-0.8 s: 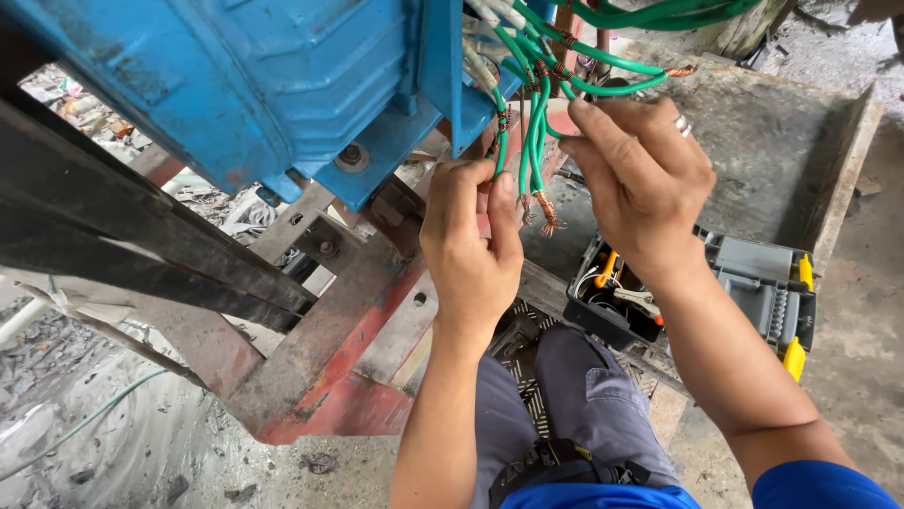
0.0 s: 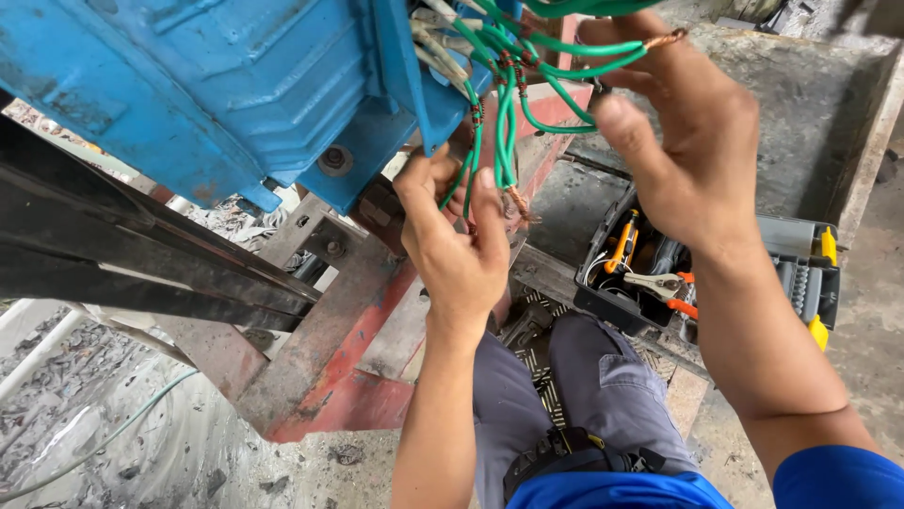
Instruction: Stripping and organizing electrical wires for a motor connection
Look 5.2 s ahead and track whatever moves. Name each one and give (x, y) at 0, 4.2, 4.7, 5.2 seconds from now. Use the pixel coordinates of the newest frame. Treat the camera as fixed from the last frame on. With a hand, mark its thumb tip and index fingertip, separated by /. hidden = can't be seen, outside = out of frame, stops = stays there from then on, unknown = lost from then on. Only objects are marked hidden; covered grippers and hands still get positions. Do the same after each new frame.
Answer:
bundle of green motor wires: (516, 92) (498, 106) (497, 99) (498, 97)
right hand: (606, 102)/(597, 33) (512, 135)/(522, 153) (511, 146)/(521, 162) (510, 146)/(518, 166)

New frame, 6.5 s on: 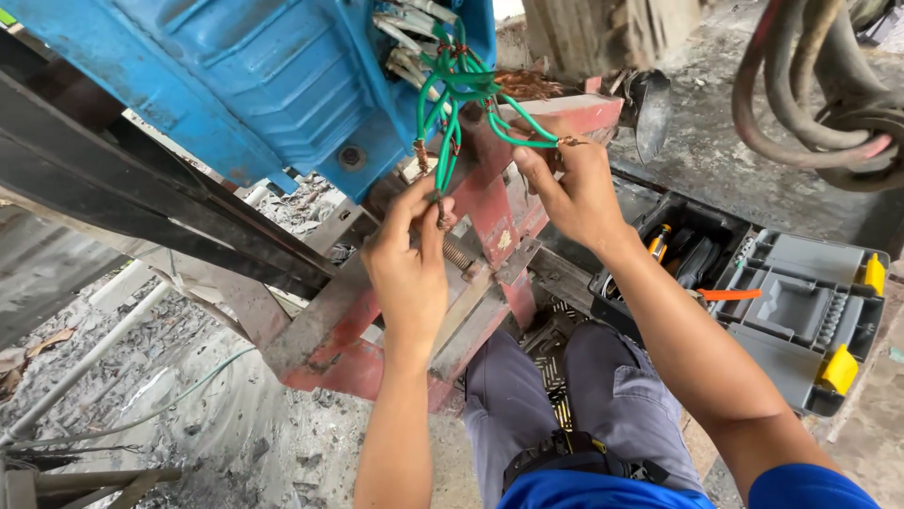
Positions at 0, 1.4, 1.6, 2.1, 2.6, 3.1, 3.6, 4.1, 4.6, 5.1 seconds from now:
bundle of green motor wires: (463, 99) (470, 105) (472, 98) (472, 95) (474, 94) (475, 102) (479, 104) (481, 103) (486, 102) (489, 105)
left hand: (441, 204)/(440, 182) (417, 209)/(416, 204) (446, 170)/(439, 153) (458, 157)/(475, 154) (463, 160)/(469, 155) (472, 171)/(465, 156) (479, 172)/(468, 168) (480, 171)/(469, 172) (472, 171)/(467, 150) (458, 177)/(459, 144)
right hand: (516, 152)/(512, 139) (473, 208)/(472, 229) (480, 210)/(478, 227) (479, 217)/(484, 239) (480, 222)/(490, 245) (514, 195)/(520, 215) (491, 207)/(501, 197) (490, 207)/(502, 204) (530, 159)/(531, 154) (501, 139)/(511, 144)

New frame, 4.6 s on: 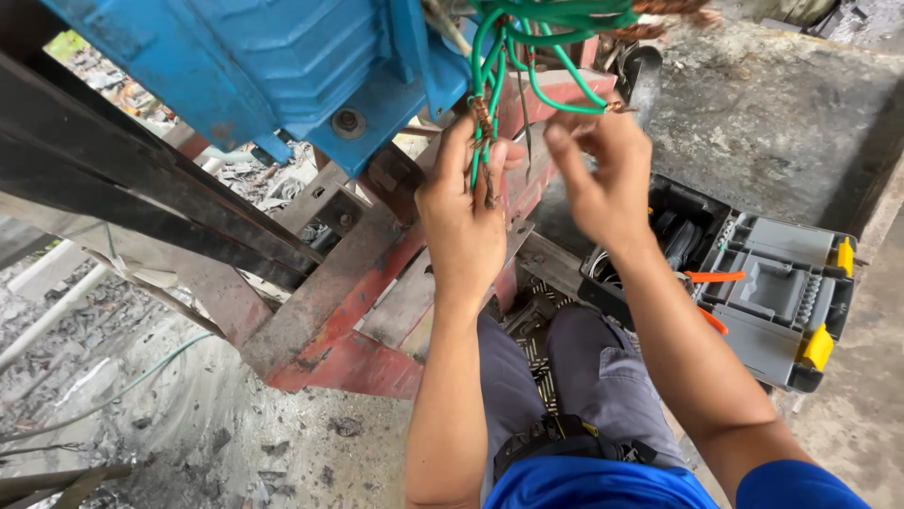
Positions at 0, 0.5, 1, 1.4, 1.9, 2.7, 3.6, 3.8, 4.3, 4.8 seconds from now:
bundle of green motor wires: (520, 59) (518, 65) (516, 73) (513, 69) (515, 68) (516, 71) (515, 79) (513, 78) (515, 78) (507, 79)
left hand: (498, 143)/(491, 117) (479, 149)/(479, 110) (494, 142)/(486, 110) (493, 135)/(489, 111) (545, 188)/(503, 109) (483, 121)/(489, 79) (476, 132)/(488, 104) (479, 127)/(488, 96) (519, 114)/(526, 108) (508, 123)/(503, 102)
right hand: (554, 132)/(555, 126) (528, 106)/(536, 113) (513, 129)/(508, 106) (518, 133)/(512, 120) (512, 122)/(507, 100) (538, 119)/(539, 127) (543, 130)/(538, 134) (536, 138)/(515, 120) (556, 117)/(550, 104) (535, 127)/(534, 113)

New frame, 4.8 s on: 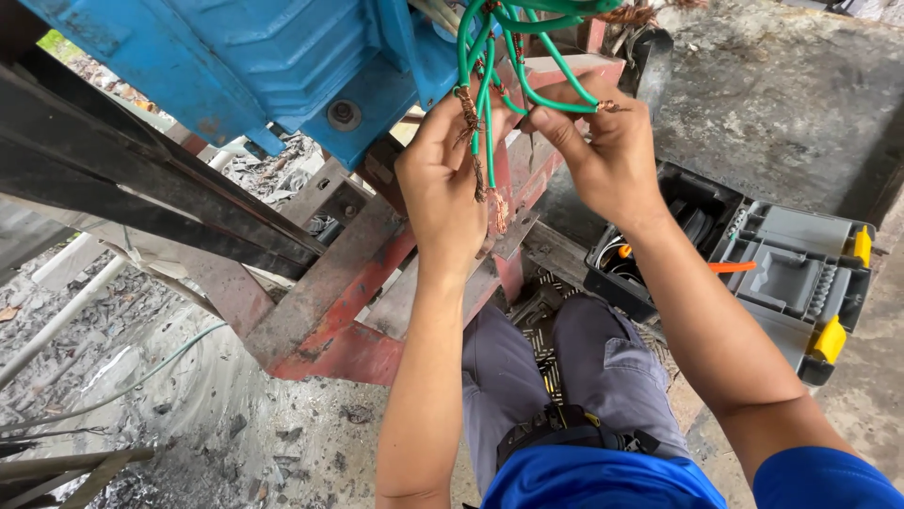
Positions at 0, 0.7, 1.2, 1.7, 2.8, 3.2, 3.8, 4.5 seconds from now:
bundle of green motor wires: (503, 68) (512, 64) (538, 45) (518, 26) stops
left hand: (503, 113)/(499, 92) (409, 145)/(423, 121) (396, 123)/(376, 108) (411, 107)/(392, 97) (386, 120)/(384, 107) (419, 116)/(391, 98) (409, 117)/(392, 106) (397, 126)/(390, 113)
right hand: (533, 116)/(532, 102) (524, 102)/(536, 114) (516, 109)/(517, 87) (490, 117)/(504, 150) (516, 110)/(513, 114) (514, 112)/(511, 112) (512, 113)/(509, 115) (511, 116)/(513, 122)

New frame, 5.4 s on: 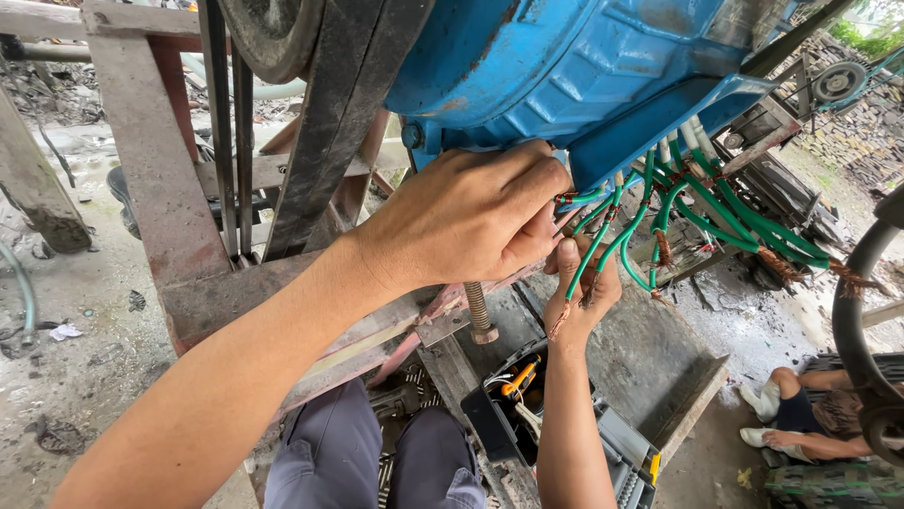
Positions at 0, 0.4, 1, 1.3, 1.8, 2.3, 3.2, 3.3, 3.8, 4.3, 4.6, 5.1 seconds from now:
bundle of green motor wires: (655, 206) (656, 206) (656, 207) (657, 207) (657, 207) (657, 208) (642, 212) (636, 209) (630, 210) (628, 209) (634, 209) (635, 207)
left hand: (541, 204)/(546, 197) (537, 200)/(544, 197) (543, 204)/(546, 196) (542, 205)/(546, 197) (549, 207)/(552, 190) (546, 204)/(554, 190) (620, 249)/(621, 262) (615, 251)/(618, 266) (617, 268)/(615, 285) (606, 255)/(605, 284) (610, 258)/(604, 272) (638, 252)/(633, 251)
right hand: (570, 243)/(561, 248) (570, 245)/(561, 246) (570, 245)/(561, 245) (570, 246)/(559, 250) (568, 246)/(560, 248) (569, 247)/(559, 252) (651, 267)/(651, 257) (637, 280)/(631, 269) (631, 292)/(620, 282) (610, 290)/(599, 275) (616, 284)/(601, 274) (630, 270)/(622, 269)

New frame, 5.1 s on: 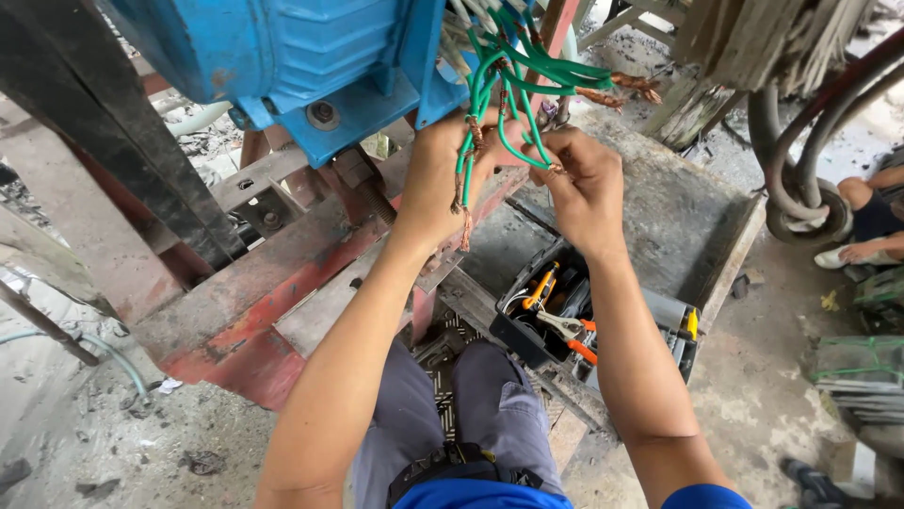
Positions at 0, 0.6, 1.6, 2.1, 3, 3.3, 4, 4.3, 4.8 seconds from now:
bundle of green motor wires: (508, 88) (475, 120) (495, 97) (508, 84) (501, 96) stops
orange-handled wire stripper: (569, 331) (569, 331) (569, 331) (577, 331) (544, 198) (537, 190) (524, 197) stops
left hand: (516, 133)/(518, 133) (499, 152)/(504, 147) unknown
right hand: (538, 151)/(533, 153) (524, 174)/(516, 183) (552, 264)/(560, 238) (563, 343)/(578, 312) (530, 225)/(530, 156) (517, 211)/(504, 147) (508, 221)/(491, 167) (515, 219)/(495, 167) (517, 219)/(494, 170)

